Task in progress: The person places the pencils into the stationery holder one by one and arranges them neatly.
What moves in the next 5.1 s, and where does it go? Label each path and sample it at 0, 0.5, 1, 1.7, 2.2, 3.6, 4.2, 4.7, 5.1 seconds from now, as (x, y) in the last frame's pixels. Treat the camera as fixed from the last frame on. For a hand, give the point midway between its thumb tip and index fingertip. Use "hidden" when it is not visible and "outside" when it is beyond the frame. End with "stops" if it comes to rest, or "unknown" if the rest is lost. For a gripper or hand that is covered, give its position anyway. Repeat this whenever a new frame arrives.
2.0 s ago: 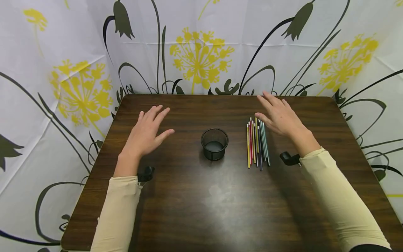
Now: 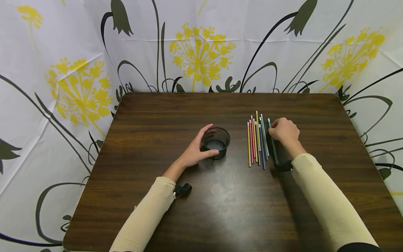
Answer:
teal pencil: (273, 141) (265, 117) (229, 120) (222, 138) (223, 138) (219, 130) stops
right hand: (262, 127) (257, 106) (224, 112) (214, 132) (215, 133) (211, 121) (246, 117) (257, 128) (258, 128)

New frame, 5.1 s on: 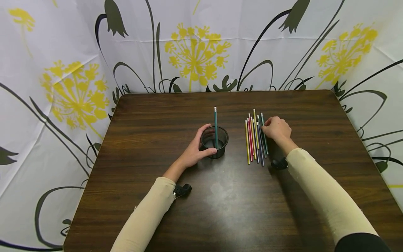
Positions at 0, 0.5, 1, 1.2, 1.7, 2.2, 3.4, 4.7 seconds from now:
teal pencil: (265, 134) (266, 133) (257, 112) (245, 107) (227, 121) (225, 127) (219, 128) (219, 127)
right hand: (256, 126) (258, 125) (249, 106) (238, 101) (220, 120) (216, 127) (212, 127) (253, 124)

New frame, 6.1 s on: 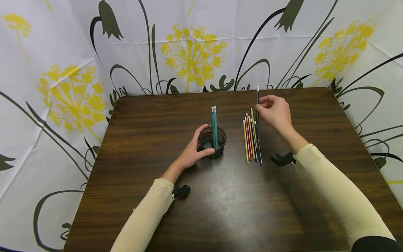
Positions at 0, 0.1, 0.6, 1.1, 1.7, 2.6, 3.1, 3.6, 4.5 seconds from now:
black pencil: (258, 114) (252, 109) (221, 120) (213, 132) (212, 135) (212, 129) stops
right hand: (250, 105) (245, 99) (214, 114) (205, 128) (205, 132) (204, 125) (204, 124) (216, 117) (251, 131)

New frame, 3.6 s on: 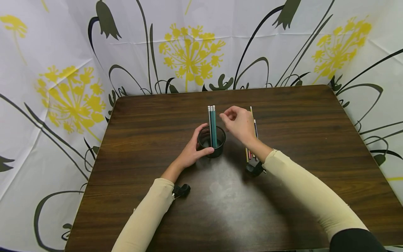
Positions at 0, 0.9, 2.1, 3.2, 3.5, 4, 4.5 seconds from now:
dark blue pencil: (258, 139) (260, 143) (264, 138) (222, 126) (221, 128) (218, 129) (218, 126)
right hand: (214, 116) (250, 130) (252, 123) (214, 120) (213, 121) (210, 122) (209, 119)

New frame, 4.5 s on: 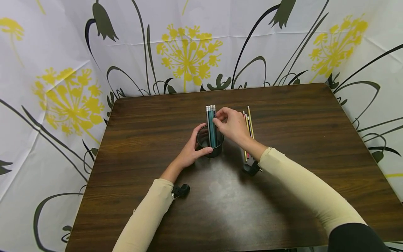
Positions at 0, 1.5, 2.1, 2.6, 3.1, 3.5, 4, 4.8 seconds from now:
yellow pencil: (251, 125) (252, 126) (256, 129) (248, 109) (221, 116) (216, 122) (216, 127) (215, 128)
right hand: (207, 119) (244, 121) (248, 122) (240, 103) (213, 113) (208, 122) (208, 127) (208, 128)

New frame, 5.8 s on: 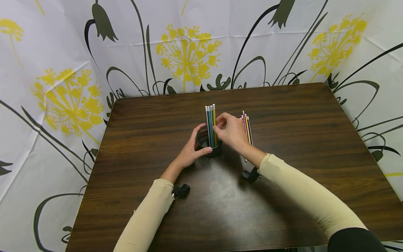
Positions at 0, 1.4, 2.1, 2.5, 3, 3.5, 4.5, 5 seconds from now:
dark purple pencil: (251, 137) (253, 139) (252, 127) (230, 113) (214, 123) (214, 128) (211, 127) (211, 127)
right hand: (207, 125) (243, 127) (244, 113) (224, 100) (208, 115) (206, 122) stops

